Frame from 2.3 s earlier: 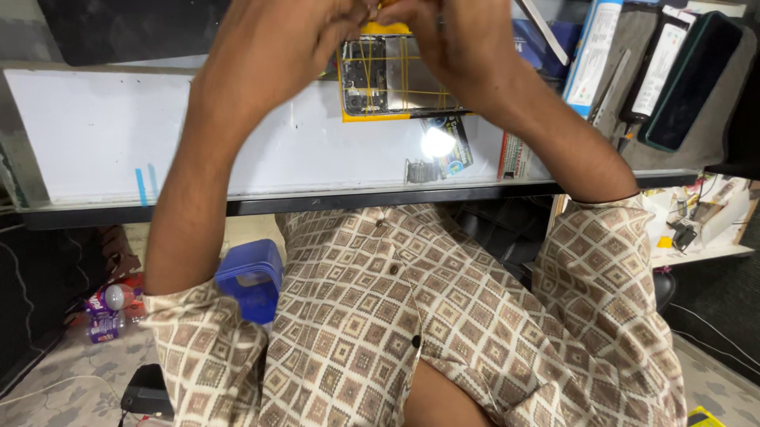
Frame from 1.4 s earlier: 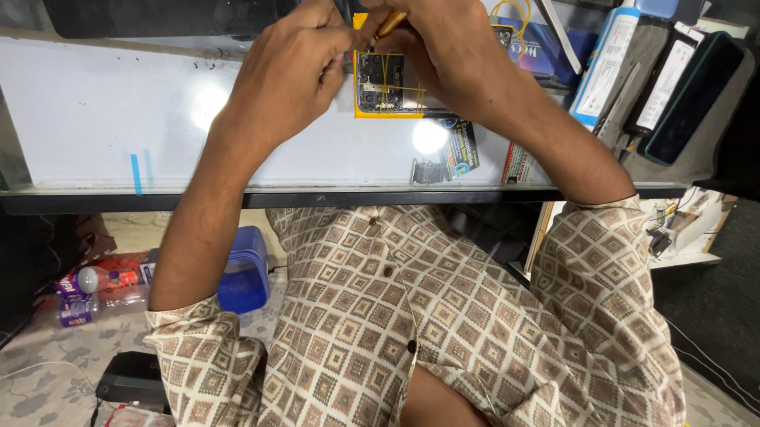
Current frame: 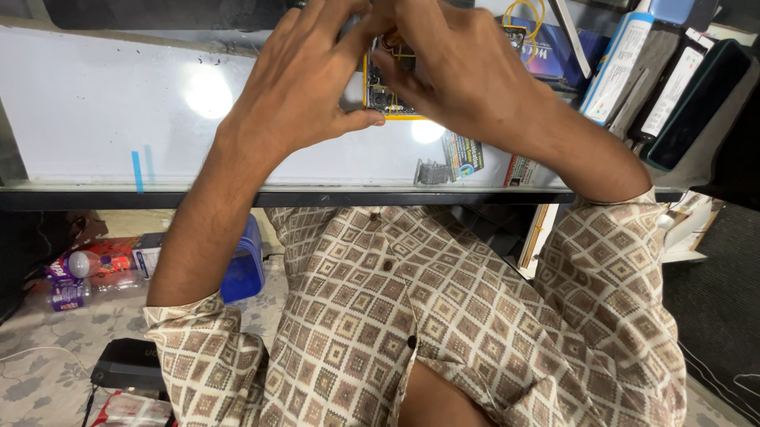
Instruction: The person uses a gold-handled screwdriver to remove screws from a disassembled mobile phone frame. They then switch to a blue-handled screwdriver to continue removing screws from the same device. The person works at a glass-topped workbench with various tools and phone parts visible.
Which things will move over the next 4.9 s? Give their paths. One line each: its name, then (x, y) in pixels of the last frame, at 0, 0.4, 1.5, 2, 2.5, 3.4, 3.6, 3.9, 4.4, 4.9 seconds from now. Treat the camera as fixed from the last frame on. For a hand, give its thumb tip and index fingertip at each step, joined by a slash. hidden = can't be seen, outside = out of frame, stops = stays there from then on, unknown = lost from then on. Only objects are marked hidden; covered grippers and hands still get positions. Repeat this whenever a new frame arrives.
gold-handled screwdriver: hidden hidden (617, 118) (625, 138) (647, 133) (644, 110) (644, 104) (645, 99) (656, 93) (473, 78)
phone frame wrapped in rubber bands: (422, 71) (429, 69) (488, 97) stops
right hand: (386, 49)/(390, 6) (398, 60)/(396, 30) (565, 101)/(680, 90) (599, 112)/(687, 122) (621, 109)/(726, 122) (615, 105)/(738, 104) (614, 94)/(738, 97) (614, 89)/(753, 116) (601, 79)/(740, 121) (469, 87)/(472, 74)

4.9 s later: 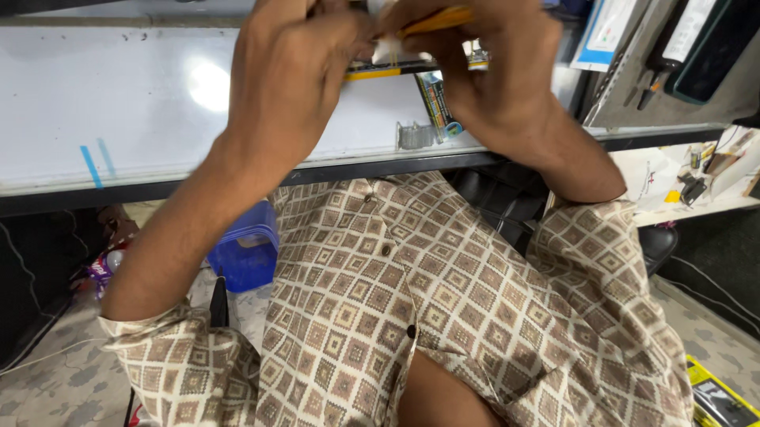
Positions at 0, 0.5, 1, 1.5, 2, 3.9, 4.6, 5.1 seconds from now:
gold-handled screwdriver: (437, 20) (356, 57) (349, 62) (367, 49) hidden (539, 88) (580, 72) (614, 51)
phone frame wrapped in rubber bands: (404, 53) (397, 18) (384, 11) (401, 5) (406, 14) (443, 3) stops
left hand: (351, 43)/(363, 36) (309, 87)/(328, 70) (330, 89)/(304, 8) (349, 79)/outside (350, 84)/outside unknown
right hand: (437, 32)/(430, 14) (363, 51)/(349, 29) (345, 73)/(362, 51) (360, 80)/(359, 13) (364, 86)/(355, 61) (497, 75)/(601, 37) (552, 51)/(669, 40) (580, 33)/(752, 37)

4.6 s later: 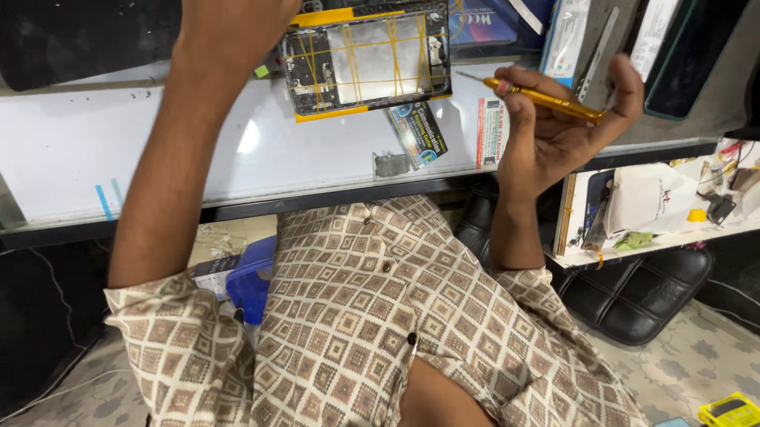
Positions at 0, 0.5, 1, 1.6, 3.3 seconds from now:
gold-handled screwdriver: (543, 100) (560, 82) (563, 81) (556, 70) (497, 26)
right hand: (516, 84)/(615, 67) (528, 69)/(677, 61) (529, 70)/(689, 72) (525, 58)/(659, 49) (495, 38)/outside

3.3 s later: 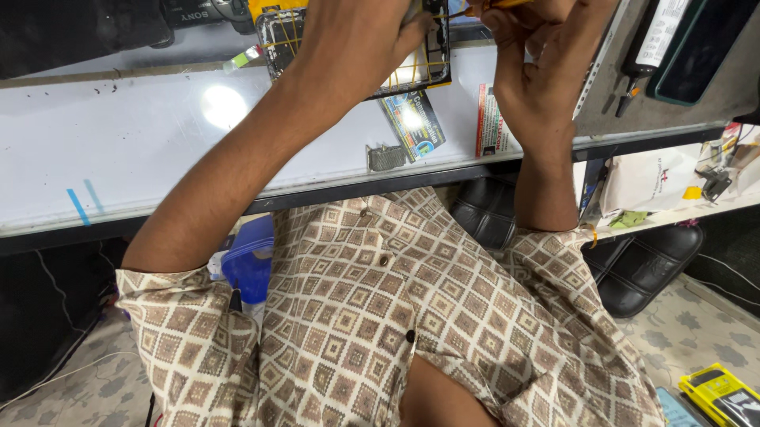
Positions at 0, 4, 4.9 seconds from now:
gold-handled screwdriver: (505, 4) outside outside
right hand: (501, 17)/outside outside (436, 11)/outside

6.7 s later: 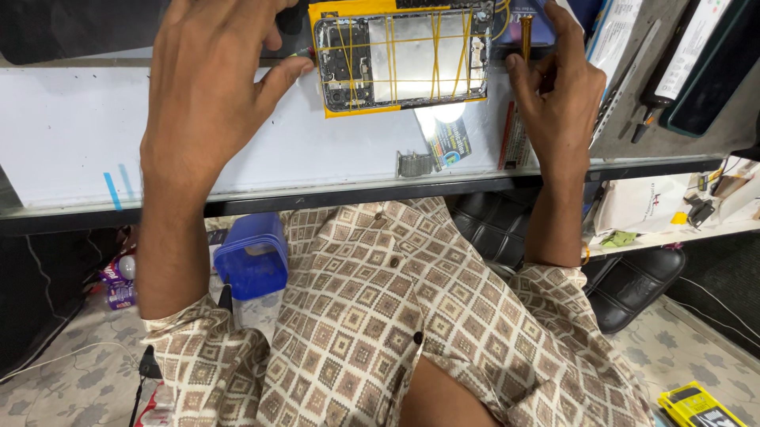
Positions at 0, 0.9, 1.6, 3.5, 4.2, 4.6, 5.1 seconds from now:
gold-handled screwdriver: (526, 47) (538, 70) stops
blue-handled screwdriver: hidden hidden hidden outside (444, 10) (490, 94) (477, 114)
phone frame wrapped in rubber bands: (401, 59) hidden (449, 51) (394, 73) (412, 112) stops
right hand: (516, 61)/(550, 11) (531, 77)/(572, 47) (641, 94)/(680, 85) (401, 119)/outside (416, 97)/outside (509, 102)/(472, 39) (495, 124)/(460, 61)

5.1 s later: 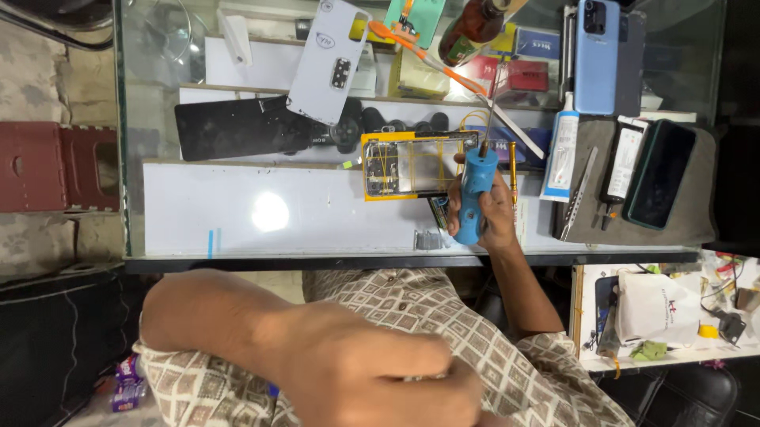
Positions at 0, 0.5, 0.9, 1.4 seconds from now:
blue-handled screwdriver: (476, 190) (489, 206) (485, 233) (487, 256)
left hand: (459, 382)/(448, 382) (396, 161)/(393, 148) (432, 166)/(447, 157) (396, 170)/(376, 169)
right hand: (489, 194)/(462, 157) (506, 191)/(475, 170) (478, 220)/(454, 190) (477, 252)/(451, 223)

